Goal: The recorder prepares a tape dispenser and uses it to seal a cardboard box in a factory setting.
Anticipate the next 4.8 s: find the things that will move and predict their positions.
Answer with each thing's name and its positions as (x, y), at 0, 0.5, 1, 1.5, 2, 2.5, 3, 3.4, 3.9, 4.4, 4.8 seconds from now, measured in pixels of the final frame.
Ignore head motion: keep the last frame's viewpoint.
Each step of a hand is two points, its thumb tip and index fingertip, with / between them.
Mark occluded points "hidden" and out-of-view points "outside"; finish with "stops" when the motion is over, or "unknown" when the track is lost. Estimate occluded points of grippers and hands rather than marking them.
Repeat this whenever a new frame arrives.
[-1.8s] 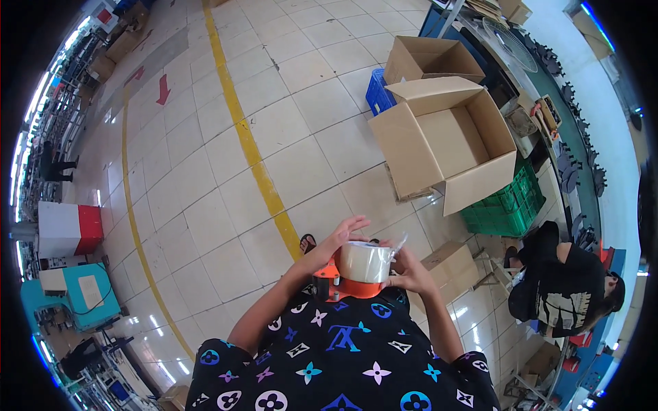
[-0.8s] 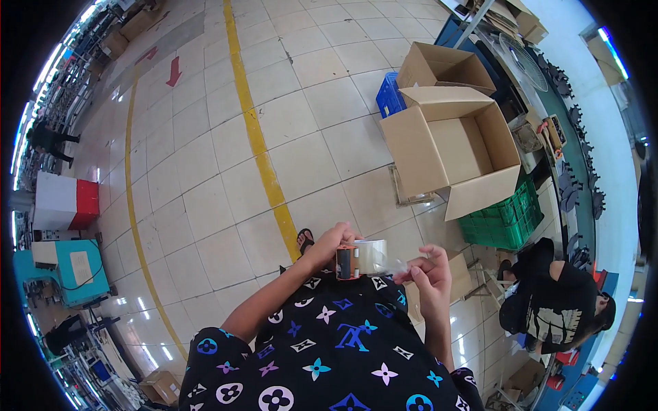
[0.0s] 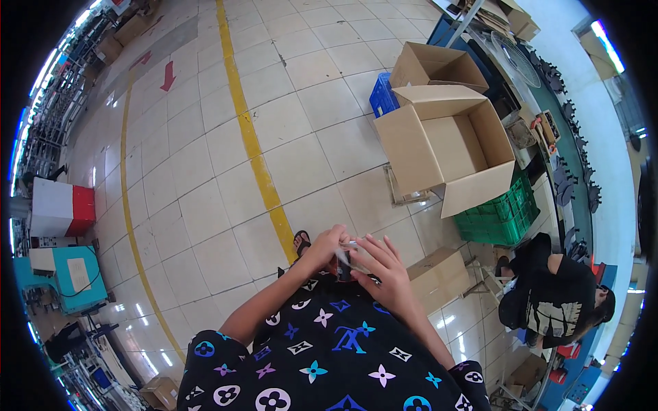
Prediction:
orange tape dispenser: (347, 267) (352, 266) (346, 269) (345, 271) (342, 271) (343, 271) (347, 272) (347, 273) (344, 278) (340, 280) (343, 274)
roll of clear packing tape: (362, 257) (368, 261) (366, 266) (365, 269) (361, 268) (385, 240) (411, 227) (381, 240) (375, 241) (365, 257) (367, 250)
left hand: (342, 224)/(338, 248) (342, 226)/(340, 247) (348, 236)/(354, 248) (347, 236)/(341, 251) (350, 236)/(360, 244) (346, 225)/(363, 227) (356, 234)/(375, 236) (356, 242)/(366, 244) (359, 247)/(369, 228) (335, 240)/(367, 218) (355, 238)/(360, 232)
right hand: (350, 281)/(355, 247) (397, 260)/(391, 256) (416, 269)/(411, 265) (417, 270)/(412, 263) (369, 294)/(371, 254) (396, 267)/(411, 229) (444, 217)/(404, 192) (410, 207)/(371, 210) (396, 265)/(395, 248) (388, 264)/(384, 260) (382, 258)/(380, 240)

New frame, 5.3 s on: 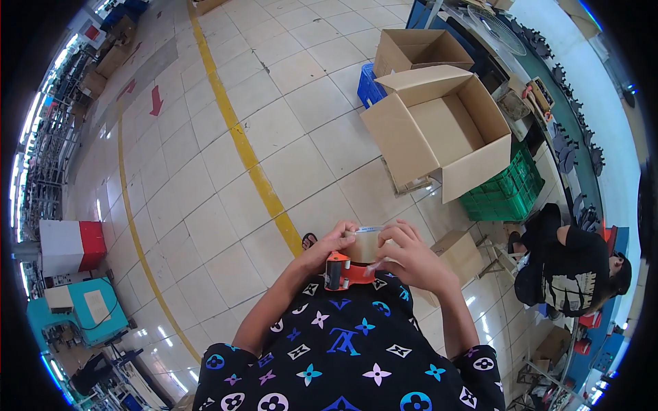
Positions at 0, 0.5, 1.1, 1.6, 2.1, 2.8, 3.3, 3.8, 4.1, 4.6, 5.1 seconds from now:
orange tape dispenser: (347, 273) (345, 274) (336, 275) (337, 276) (330, 272) (332, 271) (340, 267) (353, 264) (361, 265) stops
roll of clear packing tape: (366, 246) (369, 254) (359, 261) (360, 266) (355, 263) (356, 266) (362, 265) (371, 264) (378, 266) stops
left hand: (353, 236)/(357, 233) (351, 234)/(362, 233) (348, 228)/(368, 227) (348, 241)/(363, 235) (345, 243)/(357, 247) (346, 235)/(346, 251) (357, 234)/(371, 235) (366, 232)/(375, 236) (367, 238)/(373, 237) (365, 239)/(374, 233) (364, 237)/(374, 231)
right hand: (387, 261)/(385, 254) (396, 259)/(399, 264) (380, 266)/(372, 261) (371, 259)/(364, 257) (399, 266)/(395, 273) (361, 271)/(359, 261) (365, 259)/(359, 241) (362, 266)/(367, 261) (369, 267)/(373, 262) (363, 265)/(366, 258) (362, 263)/(362, 254)

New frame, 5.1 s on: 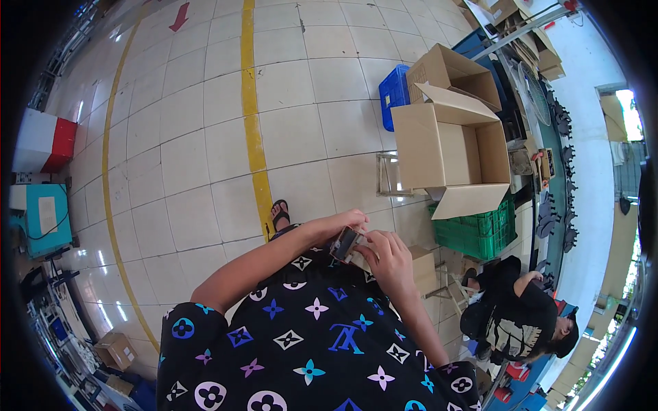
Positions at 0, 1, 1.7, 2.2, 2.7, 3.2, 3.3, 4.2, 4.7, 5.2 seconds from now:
orange tape dispenser: (347, 247) (350, 249) (348, 256) (349, 258) (348, 253) (345, 249) (343, 250) (320, 257) (317, 257) (314, 255)
roll of clear packing tape: (362, 256) (367, 257) hidden hidden hidden (363, 248) (361, 247) (336, 229) stops
left hand: (362, 223)/(368, 221) (366, 224)/(373, 230) (358, 229)/(367, 227) (360, 231)/(367, 230) (361, 226)/(368, 228) (353, 220)/(357, 231) (349, 219)/(349, 232) (311, 225)/(308, 234) (313, 226)/(309, 236) (315, 224)/(314, 234)
right hand: (361, 249)/(366, 241) (355, 259)/(350, 243) (344, 265)/(341, 254) (350, 281)/(344, 248) (355, 265)/(350, 244) (366, 253)/(374, 248) (363, 253)/(372, 249) (358, 254)/(363, 247) (339, 259)/(344, 255) (334, 261)/(338, 257)

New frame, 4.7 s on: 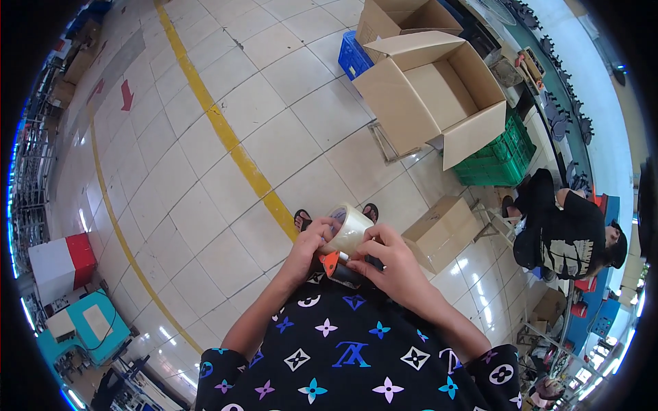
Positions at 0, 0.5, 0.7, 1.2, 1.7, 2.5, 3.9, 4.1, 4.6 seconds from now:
orange tape dispenser: (339, 265) (336, 265) (333, 265) (338, 270) (332, 280) (340, 277) (334, 263) (341, 266) (343, 268)
roll of clear packing tape: (347, 231) (346, 231) (345, 231) (329, 237) (318, 247) (327, 245) (343, 229) stops
left hand: (322, 239)/(324, 248) (324, 235)/(328, 244) (323, 233)/(337, 234) (321, 247)/(317, 228) (290, 224)/(300, 214) (306, 214)/(328, 207) (310, 218)/(337, 208) (313, 214)/(342, 215) (324, 214)/(341, 213)
right hand: (356, 264)/(359, 258) (349, 270)/(353, 264) (348, 277)/(352, 271) (346, 299)/(345, 287) (343, 315)/(345, 307) (358, 308)/(355, 303) (358, 287)/(353, 286) (353, 302)/(343, 302) (364, 322)/(355, 318)

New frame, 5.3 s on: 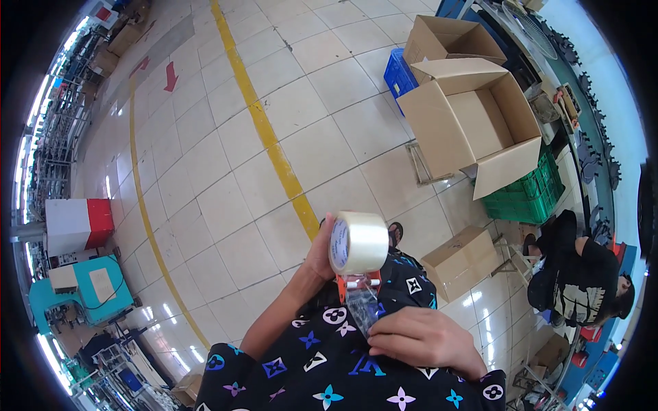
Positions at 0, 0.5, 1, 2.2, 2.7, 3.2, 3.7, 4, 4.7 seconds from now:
orange tape dispenser: (359, 282) (358, 294) (365, 292) (417, 252) (424, 274) (427, 266) (453, 232) (457, 227) (467, 233)
roll of clear packing tape: (359, 242) (356, 255) (379, 257) (409, 284) (404, 307) (408, 297) (433, 258) (429, 245) (433, 257)
left hand: (321, 212)/(356, 214) (321, 225)/(357, 220) (343, 250)/(366, 240) (397, 273)/(403, 234) (399, 302)/(414, 257) (409, 286)/(421, 245) (321, 176)/(315, 170) (412, 254)/(411, 223) (418, 290)/(425, 233)
right hand: (378, 353)/(377, 340) (425, 369)/(426, 352) (389, 267)/(390, 227) (424, 273)/(432, 236) (448, 309)/(427, 259) (434, 302)/(434, 242) (454, 266)/(463, 242) (450, 263)/(463, 231) (458, 285)/(451, 215)

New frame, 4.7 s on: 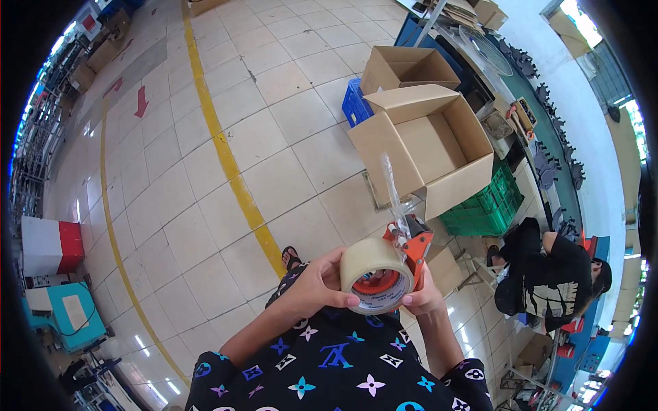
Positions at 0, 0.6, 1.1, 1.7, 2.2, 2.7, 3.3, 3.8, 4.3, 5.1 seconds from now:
orange tape dispenser: (409, 252) (422, 274) (399, 285) (380, 304) (383, 287) (396, 288) (406, 327) (413, 368) (402, 364) hidden
roll of clear packing tape: (376, 275) (380, 298) (366, 291) (358, 296) (368, 301) (380, 306) (389, 307) (397, 334) (394, 331) hidden
left hand: (361, 305)/(368, 255) (358, 330)/(372, 277) (352, 316)/(353, 266) (325, 275)/(326, 277) (330, 223)/(338, 229) (324, 208)/(333, 215) (322, 218)/(333, 223) (360, 221)/(370, 231) (339, 229)/(345, 244) (400, 312)/(400, 302)
right hand: (402, 298)/(395, 236) (416, 327)/(390, 260) (387, 328)/(387, 262) (381, 336)/(374, 280) (403, 288)/(386, 256) (414, 296)/(403, 262) (426, 342)/(416, 308) (435, 355)/(426, 352) (428, 356)/(414, 352) (433, 350)/(422, 344)

